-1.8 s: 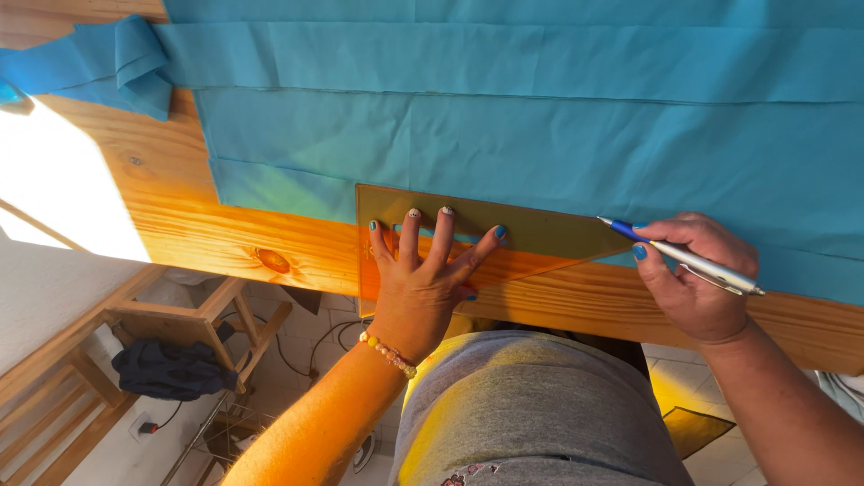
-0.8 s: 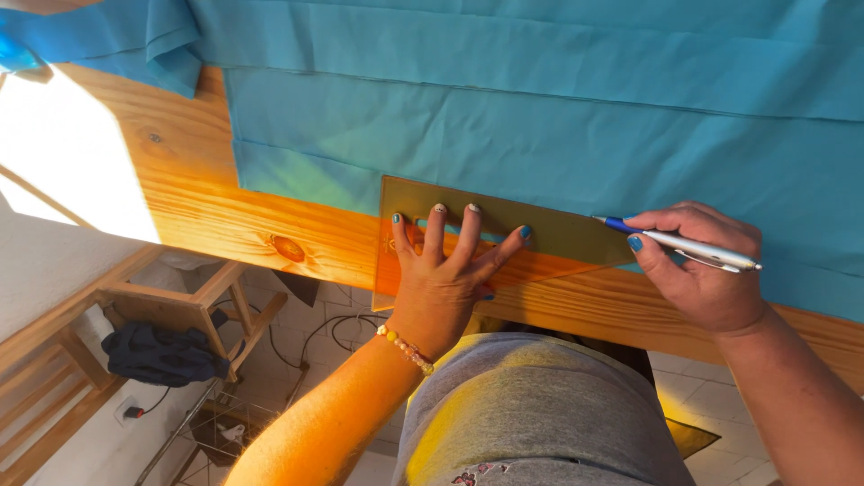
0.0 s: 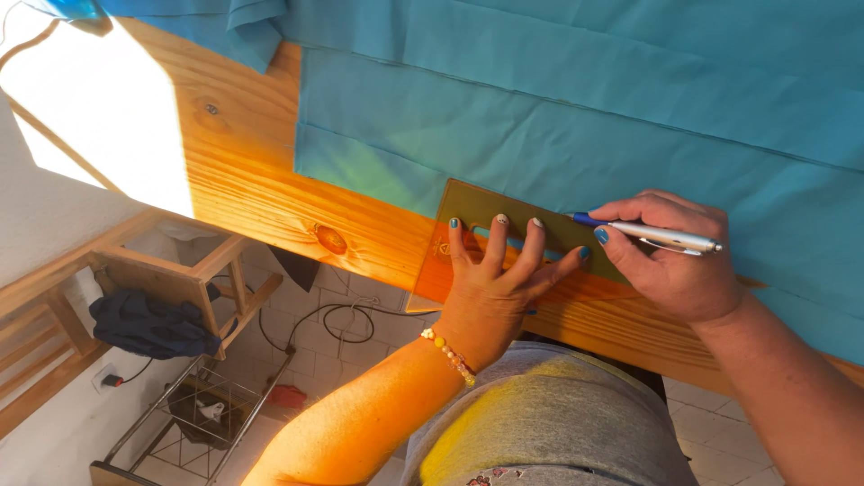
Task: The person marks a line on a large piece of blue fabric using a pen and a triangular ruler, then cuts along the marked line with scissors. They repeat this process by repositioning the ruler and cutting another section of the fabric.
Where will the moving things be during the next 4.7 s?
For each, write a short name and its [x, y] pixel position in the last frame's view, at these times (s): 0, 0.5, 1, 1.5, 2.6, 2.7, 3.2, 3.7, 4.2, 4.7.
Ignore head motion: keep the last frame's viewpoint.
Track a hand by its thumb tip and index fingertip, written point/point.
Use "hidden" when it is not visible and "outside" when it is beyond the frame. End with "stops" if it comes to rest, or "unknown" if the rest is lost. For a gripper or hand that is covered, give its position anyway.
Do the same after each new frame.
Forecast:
transparent orange triangular ruler: [537, 257] [531, 257] [534, 259] [477, 251] [399, 202] stops
blue and silver pen: [645, 232] [590, 240] [654, 270] [675, 295] [608, 255] [606, 253] [602, 254] stops
left hand: [535, 273]/[581, 251] [533, 264]/[573, 245] [531, 278]/[577, 254] [476, 297]/[513, 246] [402, 255]/[425, 199] [401, 258]/[425, 199] [402, 260]/[420, 202] [393, 258]/[416, 202] [389, 250]/[414, 200] [395, 256]/[414, 202]
right hand: [604, 222]/[597, 219] [559, 225]/[551, 220] [652, 260]/[624, 252] [652, 287]/[648, 282] [606, 241]/[582, 236] [606, 240]/[581, 236] [600, 243]/[576, 238] [596, 235]/[572, 236] stops

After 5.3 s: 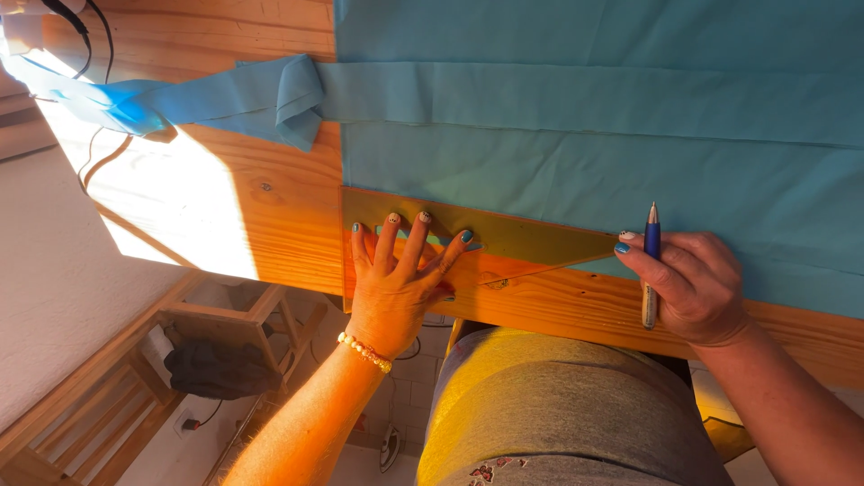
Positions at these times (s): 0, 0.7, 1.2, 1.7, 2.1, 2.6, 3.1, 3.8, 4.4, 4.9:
transparent orange triangular ruler: [441, 244] [441, 245] [443, 246] [442, 247] [438, 250] [418, 250] [408, 253] [397, 254] [395, 252] [388, 251]
blue and silver pen: [651, 265] [650, 265] [675, 277] [665, 274] [618, 277] [534, 268] [452, 261] [366, 248] [310, 235] [292, 224]
left hand: [451, 285]/[462, 240] [453, 289]/[464, 238] [451, 290]/[465, 238] [452, 290]/[466, 240] [450, 294]/[465, 239] [445, 292]/[462, 240] [436, 274]/[451, 240] [425, 282]/[443, 240] [424, 266]/[441, 243] [420, 269]/[439, 246]
right hand: [649, 248]/[623, 254] [648, 248]/[622, 251] [644, 262]/[640, 246] [637, 259]/[630, 248] [601, 260]/[595, 250] [541, 248]/[535, 239] [481, 241]/[473, 232] [414, 228]/[405, 220] [364, 222]/[357, 213] [344, 211]/[340, 201]

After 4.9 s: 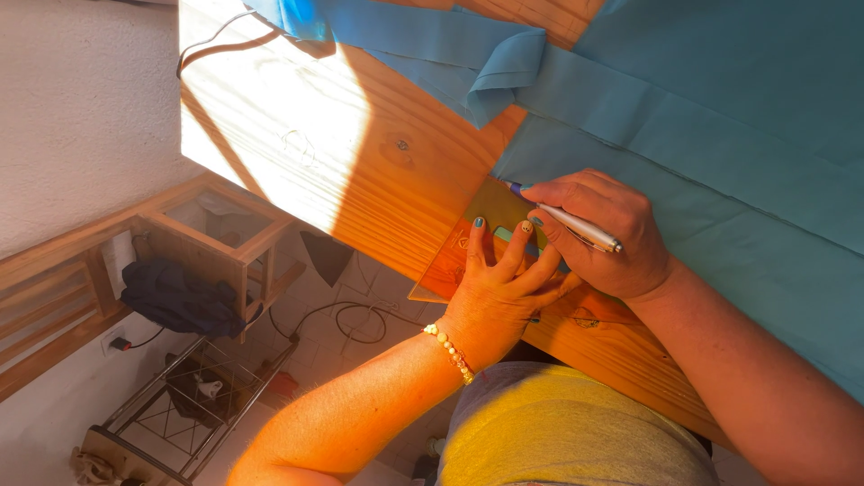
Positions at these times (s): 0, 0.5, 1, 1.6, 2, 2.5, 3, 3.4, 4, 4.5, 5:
transparent orange triangular ruler: [544, 261] [555, 271] [459, 305] [543, 45] [571, 30] [588, 58] [588, 58] [588, 58] [588, 58] [588, 58] hidden
blue and silver pen: [563, 216] [677, 243] [826, 385] [834, 380] outside outside outside outside stops
large blue fabric sheet: [715, 169] [715, 169] [715, 169] [779, 231] [843, 273] outside stops
curled blue fabric strip: [495, 72] [495, 72] [495, 72] [588, 139] [651, 185] [751, 257] outside outside hidden hidden hidden
left hand: [541, 284]/[580, 269] [532, 294]/[584, 267] [451, 342]/[490, 321] [577, 101]/[655, 1] [602, 130]/[645, 20] outside [856, 188]/outside [837, 476]/outside outside outside outside
right hand: [534, 207]/[530, 194] [651, 240]/[635, 211] [763, 372]/[801, 364] [760, 384]/[806, 366] [825, 456]/[841, 468] outside outside outside outside outside outside

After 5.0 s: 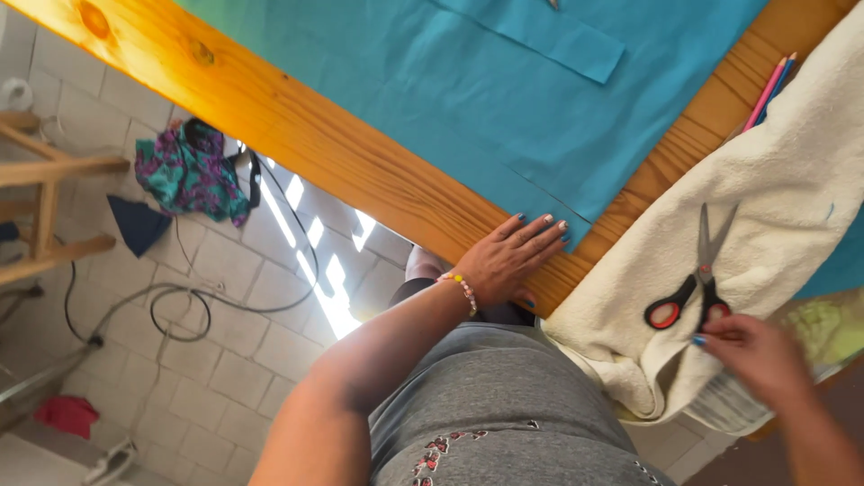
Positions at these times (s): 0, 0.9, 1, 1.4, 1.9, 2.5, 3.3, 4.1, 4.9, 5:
red and black scissors: [703, 275] [708, 302] [689, 297] [636, 264] [622, 233] [615, 230] [563, 197] [564, 195] [551, 186] [549, 186]
large blue fabric sheet: [499, 81] [499, 81] [499, 81] [499, 81] [499, 81] [499, 81] [489, 88] [487, 87] [477, 86] [478, 85]
right hand: [703, 342]/[708, 333] [710, 358]/[694, 324] [689, 328]/[668, 327] [658, 315]/[634, 300] [641, 275]/[648, 265] [633, 261]/[649, 258] [582, 233]/[588, 230] [581, 230]/[587, 225] [565, 221]/[578, 217] [562, 220]/[580, 216]

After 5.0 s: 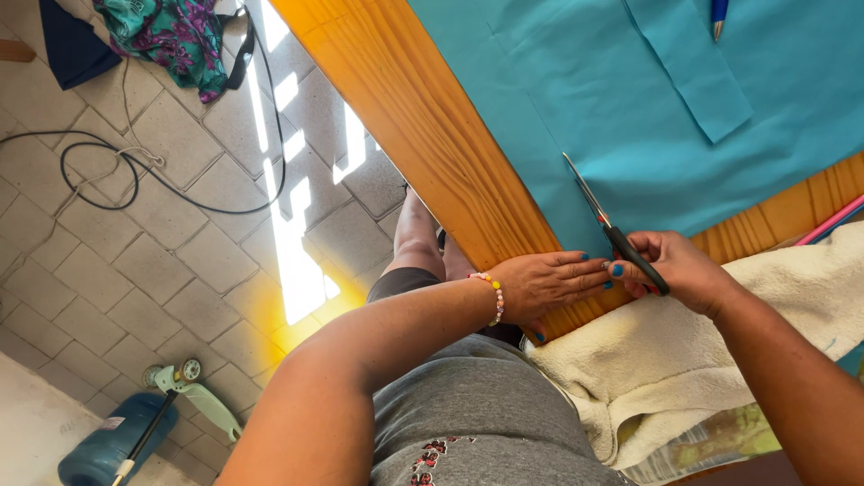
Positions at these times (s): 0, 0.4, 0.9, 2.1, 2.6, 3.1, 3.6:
red and black scissors: [610, 227] [609, 225] [607, 221] [598, 208] [593, 191] [591, 188] [585, 176]
large blue fabric sheet: [644, 108] [641, 104] [642, 102] [629, 96] [625, 92] [624, 87] [621, 82]
right hand: [609, 268]/[627, 271] [606, 267]/[618, 267] [605, 261]/[621, 260] [595, 248]/[618, 253] [590, 233]/[608, 236] [589, 232]/[609, 235] [583, 219]/[604, 221]

